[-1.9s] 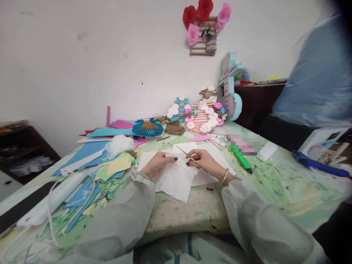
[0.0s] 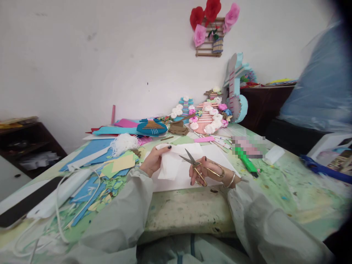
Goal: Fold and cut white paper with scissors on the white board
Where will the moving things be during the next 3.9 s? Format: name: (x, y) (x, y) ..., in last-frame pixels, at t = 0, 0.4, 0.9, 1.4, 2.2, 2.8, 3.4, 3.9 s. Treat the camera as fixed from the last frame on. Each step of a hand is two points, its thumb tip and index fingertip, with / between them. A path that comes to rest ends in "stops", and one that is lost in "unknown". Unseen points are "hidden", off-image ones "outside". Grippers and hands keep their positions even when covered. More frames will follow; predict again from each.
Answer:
white tissue sheet: (172, 164) (172, 167) (174, 174) stops
left hand: (172, 148)/(171, 147) (174, 151)/(172, 149) (176, 157)/(173, 154) (181, 161)/(178, 155) (182, 163)/(179, 155) (180, 162)/(177, 154) (173, 158)/(174, 149) (176, 160)/(176, 152)
right hand: (202, 157)/(191, 176) (204, 155)/(192, 175) (204, 157)/(191, 178) (202, 160)/(190, 177) (202, 163)/(192, 177) (197, 165)/(193, 178) (200, 164)/(191, 180) (200, 165)/(191, 181)

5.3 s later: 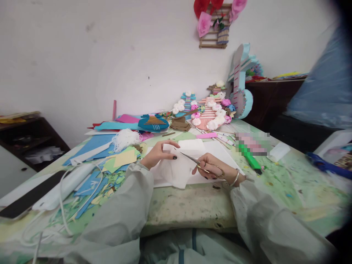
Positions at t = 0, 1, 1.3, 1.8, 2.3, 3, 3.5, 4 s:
white tissue sheet: (177, 169) (177, 171) (177, 172) (178, 174) (178, 177) (179, 179) (180, 181) (180, 182)
narrow white tissue strip: hidden hidden (189, 163) (191, 165) (192, 166) (193, 168) (195, 172) (196, 173)
left hand: (178, 158)/(179, 149) (181, 158)/(181, 157) (181, 158)/(180, 157) (183, 160)/(183, 159) (186, 164)/(186, 161) (189, 166)/(188, 165) (190, 170)/(191, 167) (190, 171)/(190, 169)

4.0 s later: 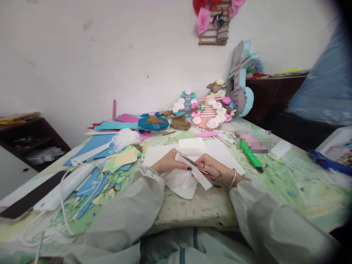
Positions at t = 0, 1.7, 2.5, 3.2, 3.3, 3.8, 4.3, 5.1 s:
gold-handled scissors: (197, 164) (214, 144) (191, 154) stops
white tissue sheet: (181, 181) (182, 175) (180, 173) stops
narrow white tissue strip: (196, 172) (210, 147) hidden hidden hidden hidden hidden hidden
left hand: (191, 170)/(191, 168) (185, 156)/(185, 153) (180, 152)/(182, 151) (179, 153)/(181, 150) (179, 153)/(181, 150) (179, 153)/(180, 150) (179, 153)/(180, 150) (181, 151)/(183, 146)
right hand: (197, 166)/(201, 176) (208, 145)/(211, 145) (194, 161)/(189, 152) stops

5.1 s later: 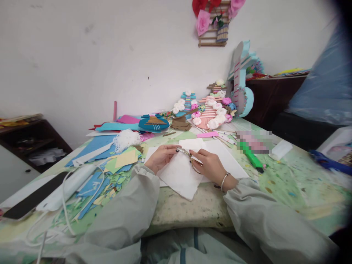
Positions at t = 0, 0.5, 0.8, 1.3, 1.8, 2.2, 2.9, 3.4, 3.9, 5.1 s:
gold-handled scissors: (190, 156) (190, 156) (190, 156) (191, 156) (200, 149) (204, 143) (207, 147) (218, 146) (210, 145) (214, 145)
white tissue sheet: (179, 175) (179, 174) (179, 174) (179, 175) (179, 180) (156, 163) (159, 156) (152, 156) stops
white tissue sheet: (191, 144) (191, 144) (191, 144) (191, 144) (191, 144) (191, 144) (191, 144) (191, 144) (194, 147) (187, 159)
left hand: (181, 152)/(183, 147) (181, 151)/(182, 146) (181, 152)/(182, 146) (181, 151)/(182, 147) (172, 169)/(174, 158) (162, 156)/(163, 145) (172, 168)/(171, 150) (174, 155)/(175, 144) (181, 151)/(180, 142) (189, 151)/(190, 147)
right hand: (194, 161)/(189, 152) (194, 161)/(189, 152) (194, 161)/(189, 152) (195, 161)/(190, 152) (201, 153)/(197, 147) (205, 148)/(203, 142) (206, 154)/(212, 150) (221, 151)/(220, 148) (208, 149)/(210, 147) (204, 153)/(212, 148)

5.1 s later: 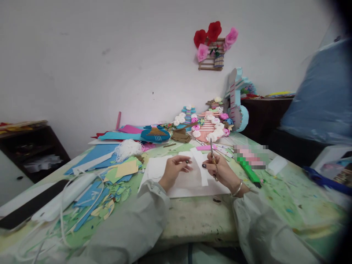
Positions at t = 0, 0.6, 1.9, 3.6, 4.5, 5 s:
gold-handled scissors: (213, 158) (207, 165) (209, 159) hidden hidden (202, 174)
white tissue sheet: (193, 169) (196, 195) (183, 171) (183, 182) (187, 181) (180, 175)
left hand: (189, 163)/(190, 159) (189, 172)/(189, 172) (179, 158)/(175, 153) (187, 172)/(185, 171) (188, 175)/(186, 174) (181, 165)/(181, 161)
right hand: (204, 165)/(211, 160) (201, 178)/(205, 169) (206, 160)/(202, 167) unknown

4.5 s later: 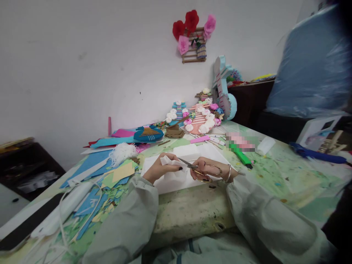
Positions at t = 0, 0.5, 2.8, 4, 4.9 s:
left hand: (181, 168)/(180, 167) (174, 159)/(174, 156) (172, 161)/(173, 159) (182, 168)/(181, 167) (186, 172)/(186, 170)

